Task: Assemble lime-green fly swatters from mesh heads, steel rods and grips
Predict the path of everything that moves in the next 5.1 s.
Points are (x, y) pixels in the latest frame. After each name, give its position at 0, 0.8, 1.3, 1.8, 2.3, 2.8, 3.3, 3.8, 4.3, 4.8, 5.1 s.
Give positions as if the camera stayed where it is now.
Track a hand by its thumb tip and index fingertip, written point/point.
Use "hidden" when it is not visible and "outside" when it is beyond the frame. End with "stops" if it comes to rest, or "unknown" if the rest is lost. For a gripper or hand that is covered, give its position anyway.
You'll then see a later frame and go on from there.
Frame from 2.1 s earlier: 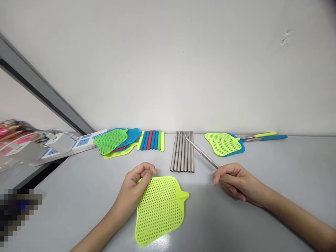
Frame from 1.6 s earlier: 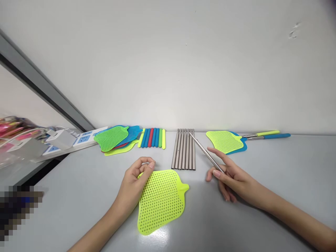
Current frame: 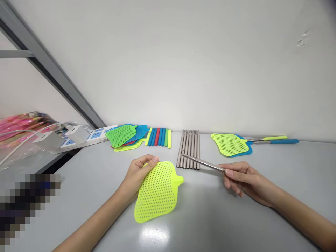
lime-green mesh swatter head: (157, 190) (155, 187) (154, 188) (152, 190) (153, 191) (155, 192) (157, 194) (157, 197) (159, 201) stops
steel rod: (210, 165) (208, 173) (208, 177) (209, 182) (209, 183) (210, 183) (213, 184) stops
left hand: (159, 160)/(159, 166) (157, 157)/(156, 161) (157, 157)/(157, 162) (159, 158)/(157, 162) (160, 160)/(158, 163) (158, 157)/(158, 162) (158, 158)/(159, 164) (159, 161)/(159, 168) (161, 165)/(162, 175) (162, 165)/(162, 176) (160, 161)/(161, 172)
right hand: (227, 172)/(215, 169) (227, 180)/(215, 175) (226, 183)/(214, 177) (226, 185)/(214, 179) (225, 184)/(213, 179) (224, 184)/(213, 180) (226, 185)/(217, 184) (226, 186)/(218, 185) (227, 187)/(214, 183) (224, 189)/(213, 187) (225, 187)/(214, 187)

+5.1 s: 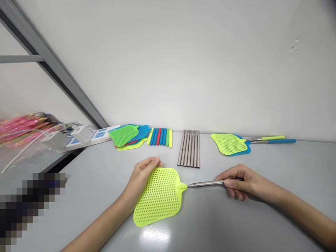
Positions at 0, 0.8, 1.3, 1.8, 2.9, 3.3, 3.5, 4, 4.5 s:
lime-green mesh swatter head: (159, 195) (159, 178) (159, 179) stops
steel rod: (213, 183) (212, 176) stops
left hand: (161, 159)/(163, 169) (154, 156)/(164, 161) (156, 159)/(166, 163) (156, 159)/(168, 162) (157, 160)/(167, 162) (156, 160)/(168, 162) (157, 161)/(168, 162) (157, 161)/(168, 164) (156, 162)/(168, 166)
right hand: (223, 183)/(213, 184) (226, 179)/(214, 174) (226, 179)/(216, 176) stops

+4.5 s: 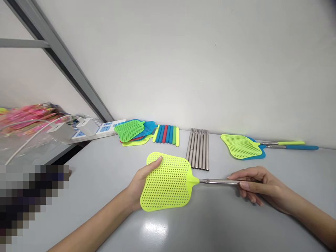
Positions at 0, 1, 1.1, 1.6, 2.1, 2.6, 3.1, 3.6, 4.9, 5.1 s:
left hand: (163, 161)/(176, 166) (164, 162)/(174, 165) (163, 162)/(174, 165) (163, 161)/(173, 165) (164, 161)/(172, 165) (165, 161)/(172, 165) (164, 159)/(172, 163) (168, 161)/(175, 165) (160, 154)/(170, 161) (157, 153)/(167, 161)
right hand: (239, 184)/(228, 182) (238, 184)/(227, 180) (238, 183)/(227, 180) (238, 184)/(227, 179) (238, 183)/(227, 180) (237, 183)/(226, 179) (236, 182)/(226, 182) (236, 182)/(233, 189) (237, 179)/(242, 194) (235, 179)/(247, 196)

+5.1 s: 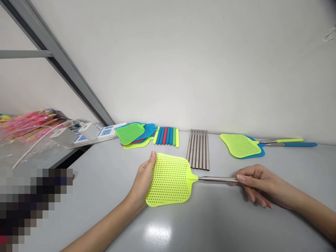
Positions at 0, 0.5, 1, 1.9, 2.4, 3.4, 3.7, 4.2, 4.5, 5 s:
lime-green mesh swatter head: (170, 180) (170, 179) (170, 178) (168, 177) (169, 175) (167, 177) (169, 183) (172, 187) (172, 187) (173, 193)
steel rod: (222, 179) (222, 179) (222, 178) (221, 177) (221, 177) (223, 180) (225, 184) (224, 188) (224, 187) (229, 190)
left hand: (158, 154)/(168, 162) (157, 154)/(167, 163) (158, 154)/(166, 161) (157, 155)/(163, 159) (158, 153)/(166, 159) (162, 153)/(170, 162) (173, 167)/(178, 171) (178, 171)/(179, 174) (180, 172)/(180, 173) (183, 177)/(181, 175)
right hand: (236, 178)/(248, 194) (236, 178)/(246, 194) (237, 177)/(244, 193) (237, 177)/(243, 192) (236, 176)/(244, 193) (234, 190)/(235, 198) (237, 192)/(239, 202) (239, 193)/(242, 206) (239, 194)/(237, 203) (245, 194)/(239, 202)

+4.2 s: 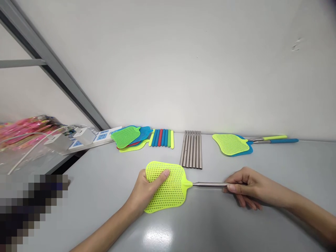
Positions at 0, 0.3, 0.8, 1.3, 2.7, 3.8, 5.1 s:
lime-green mesh swatter head: (166, 186) (166, 186) (166, 191) (169, 190) (177, 201) (186, 214) (272, 139)
steel rod: (215, 185) (215, 184) (220, 186) (219, 187) (225, 210) (230, 219) (215, 167)
left hand: (172, 171)/(173, 174) (173, 172)/(174, 173) (176, 176)/(175, 175) (177, 176)/(177, 176) (178, 179)/(182, 185) (174, 180)/(188, 188) (174, 172)/(185, 184)
right hand: (228, 189)/(232, 200) (228, 189)/(228, 198) (233, 189)/(228, 197) (234, 190)/(235, 202) (227, 210)/(226, 226) (226, 221)/(233, 237) (247, 149)/(238, 151)

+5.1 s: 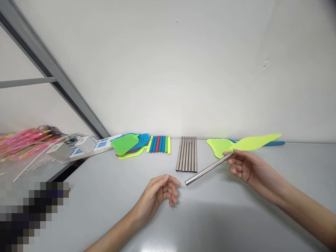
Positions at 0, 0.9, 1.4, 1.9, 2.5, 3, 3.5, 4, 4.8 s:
lime-green mesh swatter head: (254, 142) (248, 151) (249, 158) (256, 158) (268, 158) (264, 157) (261, 156) (260, 156) (270, 162)
steel rod: (208, 169) (202, 190) (202, 177) (204, 167) (209, 164) (208, 164) (207, 168) (206, 167) (213, 156)
lime-green grip: (169, 146) (169, 146) (169, 146) (169, 146) (169, 146) (171, 142) (172, 142) (173, 140) (165, 156)
left hand: (170, 175)/(180, 186) (171, 176)/(178, 175) (172, 176)/(177, 174) (169, 163)/(173, 152) (170, 148)/(172, 142) (169, 142)/(172, 139) (174, 149)/(177, 135) (176, 149)/(177, 135) (172, 162)/(157, 143)
right hand: (235, 151)/(228, 154) (228, 158)/(227, 172) (228, 160)/(227, 172) (235, 157)/(226, 151) (238, 160)/(232, 159) (238, 157)/(227, 158) (237, 156)/(226, 158) (238, 156)/(227, 159) (247, 156)/(234, 154)

